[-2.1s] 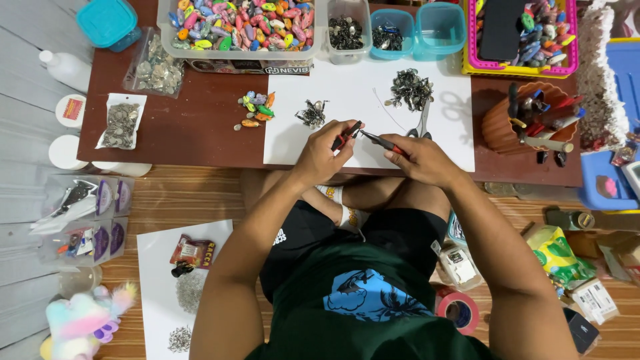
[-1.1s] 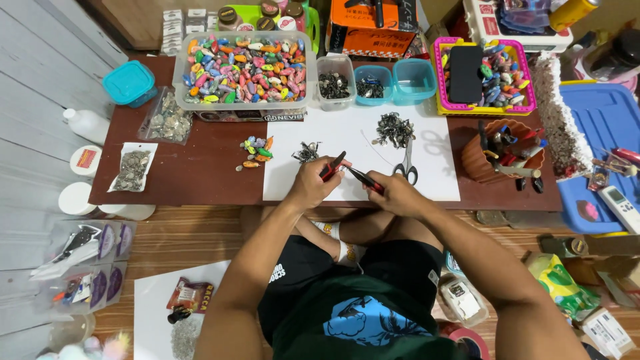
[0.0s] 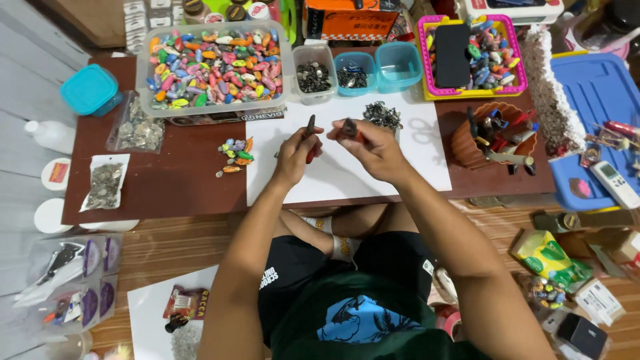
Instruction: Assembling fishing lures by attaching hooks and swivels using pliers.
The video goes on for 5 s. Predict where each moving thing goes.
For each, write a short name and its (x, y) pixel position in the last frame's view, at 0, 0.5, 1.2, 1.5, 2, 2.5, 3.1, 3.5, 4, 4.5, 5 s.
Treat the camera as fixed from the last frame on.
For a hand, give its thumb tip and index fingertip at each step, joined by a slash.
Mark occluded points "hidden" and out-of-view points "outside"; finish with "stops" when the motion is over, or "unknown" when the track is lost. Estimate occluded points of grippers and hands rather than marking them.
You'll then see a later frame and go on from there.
small red-handled pliers: (309, 134) (317, 131) (315, 128) (310, 128) (340, 128) (371, 125) (365, 119) (332, 131) (318, 138) (327, 142) (329, 141)
red-handled long-nose pliers: (350, 130) (398, 296) (416, 278) (428, 273) (422, 118) (412, 129) (413, 130) (411, 129) (374, 143) (361, 153) (364, 151)
small metal hook with swivel: hidden hidden hidden hidden hidden hidden hidden (347, 126) (336, 134) (345, 140) (348, 142)
left hand: (313, 136)/(321, 133) (312, 132)/(329, 125) (309, 128)/(326, 122) (302, 124)/(319, 119) (349, 137)/(346, 131) (381, 134)/(372, 129) (374, 128)/(364, 135) (343, 131)/(344, 134) (333, 140)/(333, 137) (343, 146)/(341, 144) (339, 141)/(342, 145)
right hand: (348, 140)/(341, 119) (358, 263)/(349, 262) (362, 268)/(359, 255) (381, 266)/(372, 253) (411, 125)/(407, 121) (401, 134)/(401, 132) (401, 136)/(402, 133) (401, 136)/(399, 132) (360, 143)/(363, 139) (348, 153)/(351, 148) (355, 151)/(356, 147)

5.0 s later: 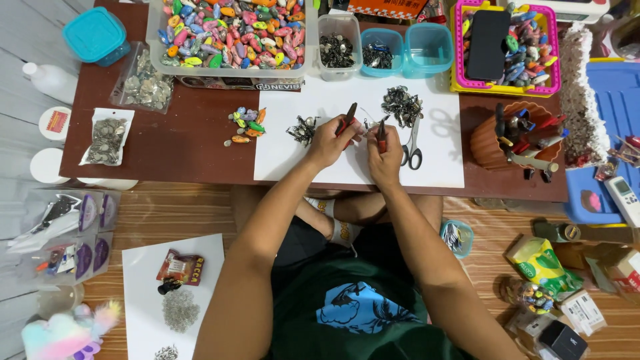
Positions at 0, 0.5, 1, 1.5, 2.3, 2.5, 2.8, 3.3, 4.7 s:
small red-handled pliers: (346, 123) (345, 125) (346, 127) (345, 126) (345, 126) (344, 124) (335, 119) (327, 113) (329, 122)
red-handled long-nose pliers: (381, 138) (385, 139) (383, 140) (382, 138) (381, 138) (380, 137) (393, 128) (364, 160) (360, 161)
small metal hook with swivel: (366, 126) (368, 128) (367, 129) (366, 129) (366, 128) (365, 127) (354, 121) (347, 118) (352, 126)
left hand: (357, 124)/(359, 129) (354, 129)/(341, 133) (354, 131)/(340, 134) (352, 131)/(340, 131) (352, 131)/(339, 133) (351, 129)/(338, 130) (342, 123)/(330, 123) (334, 118)/(319, 120) (343, 126)/(323, 129)
right hand: (372, 136)/(374, 132) (373, 135)/(373, 132) (371, 134)/(372, 130) (371, 133)/(371, 127) (371, 132)/(371, 129) (370, 133)/(369, 128) (378, 128)/(380, 124) (364, 169)/(372, 134) (362, 161)/(361, 132)

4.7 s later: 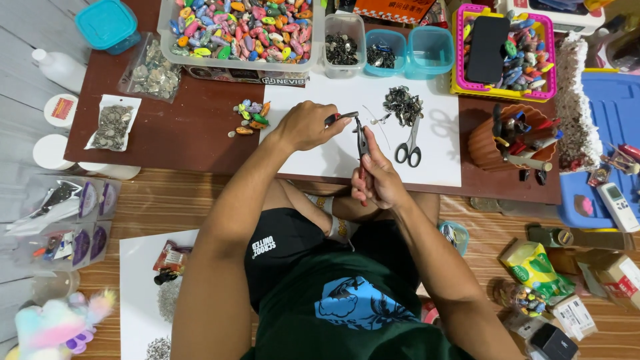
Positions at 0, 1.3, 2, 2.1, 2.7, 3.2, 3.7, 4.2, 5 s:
small red-handled pliers: (335, 118) (333, 119) (330, 119) (329, 117) (320, 114) (338, 130) (343, 126) (342, 127) (344, 121)
red-handled long-nose pliers: (363, 157) (363, 161) (364, 156) (365, 158) (376, 139) (389, 131) (401, 122) (401, 121) (387, 148)
small metal hook with swivel: (357, 123) (354, 127) (350, 123) (349, 125) (341, 120) (362, 132) hidden hidden (363, 138)
left hand: (348, 122)/(328, 125) (346, 125)/(328, 121) (343, 123)/(324, 125) (342, 120)/(323, 123) (334, 117)/(316, 122) (351, 130)/(328, 144) (345, 129)/(351, 129) (349, 135)/(353, 130) (360, 128)/(359, 129)
right hand: (366, 157)/(365, 129) (365, 166)/(366, 135) (358, 171)/(357, 126) (355, 173)/(360, 126) (369, 145)/(363, 125) (368, 134)/(367, 134) (388, 122)/(386, 134) (388, 123)/(385, 132) (368, 143)/(371, 141)

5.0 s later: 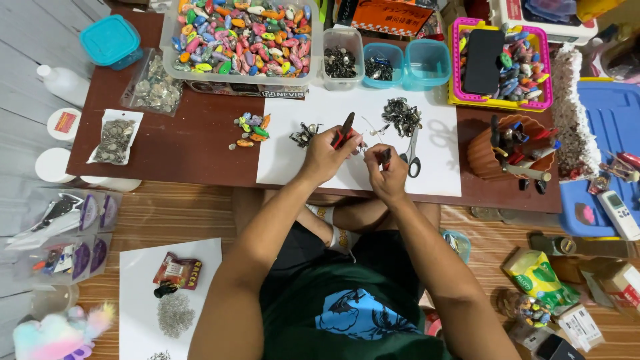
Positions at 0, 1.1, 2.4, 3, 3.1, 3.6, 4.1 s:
red-handled long-nose pliers: (386, 158) (391, 147) (399, 157) (401, 155) (400, 152) (370, 172) (365, 170)
small metal hook with swivel: (362, 148) (355, 148) (372, 139) (373, 140) (372, 138) (357, 128) (355, 131)
left hand: (359, 139)/(358, 140) (355, 137)/(352, 141) (362, 139)/(346, 147) (363, 140)/(341, 146) (361, 139)/(339, 144) (348, 127)/(328, 124) (347, 131)/(328, 124)
right hand: (368, 153)/(370, 151) (376, 149)/(376, 148) (374, 151)/(377, 147) (377, 150)/(378, 148) (377, 150)/(378, 147) (372, 176)/(362, 153) (368, 175)/(355, 155)

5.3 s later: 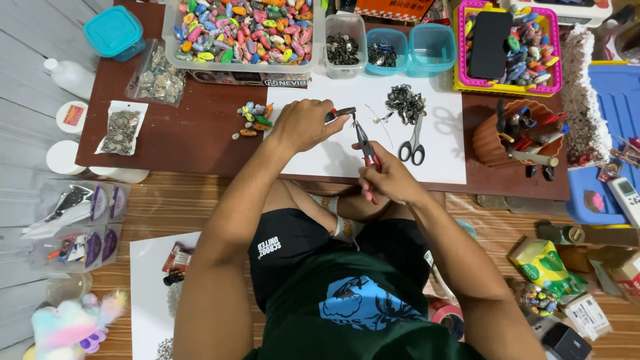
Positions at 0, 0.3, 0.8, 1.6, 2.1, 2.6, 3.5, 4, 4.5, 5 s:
small red-handled pliers: (334, 115) (329, 108) (304, 109) (345, 113) (341, 119) (339, 118) (343, 120) (340, 119) stops
red-handled long-nose pliers: (369, 157) (373, 158) (378, 130) (404, 129) (388, 111) (386, 108) (387, 124) (384, 128) (388, 126) (382, 131)
small metal hook with swivel: (354, 118) (348, 113) (320, 115) hidden hidden hidden hidden hidden hidden hidden
left hand: (346, 120)/(327, 117) (342, 113)/(324, 113) (314, 111)/(296, 112) (358, 120)/(356, 115) (356, 124)/(356, 122) (353, 123)/(353, 121) (358, 127)/(354, 129) (355, 124)/(353, 125) (355, 124)/(352, 125) (351, 122)/(348, 122)
right hand: (362, 171)/(353, 149) (373, 167)/(355, 144) (375, 138)/(370, 114) (400, 130)/(400, 106) (387, 118)/(394, 110) (385, 120)/(391, 113) (375, 127)/(372, 129) (371, 131)/(368, 129) (371, 131)/(369, 132) (367, 136)/(367, 132)

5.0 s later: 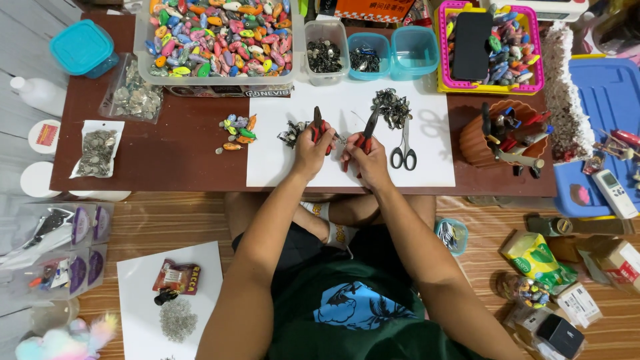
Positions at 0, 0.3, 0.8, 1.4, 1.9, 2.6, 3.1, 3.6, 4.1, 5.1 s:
small red-handled pliers: (319, 126) (318, 125) (325, 127) (347, 142) (341, 148) (339, 144) (322, 128) (322, 133) (323, 135) (322, 129)
red-handled long-nose pliers: (365, 138) (366, 139) (362, 145) (394, 153) (396, 160) (395, 157) (362, 173) (349, 170) (350, 170) (346, 177)
small metal hook with swivel: (339, 138) (338, 139) (342, 143) (370, 143) (368, 150) (366, 148) (345, 136) (344, 136) (345, 137) (344, 131)
left hand: (333, 131)/(331, 130) (332, 130)/(331, 129) (338, 132)/(336, 134) (349, 147)/(345, 146) (349, 152)/(338, 153) (349, 149)/(335, 149) (331, 134)/(312, 129) (334, 137)/(314, 136) (335, 141)/(313, 140) (335, 136)/(315, 136)
right hand: (350, 144)/(350, 140) (348, 150)/(349, 140) (346, 146)/(349, 147) (372, 150)/(374, 143) (371, 157)/(375, 157) (371, 153)/(374, 153) (361, 177)/(369, 143) (345, 181)/(357, 141) (350, 171)/(354, 138) (344, 180)/(358, 140)

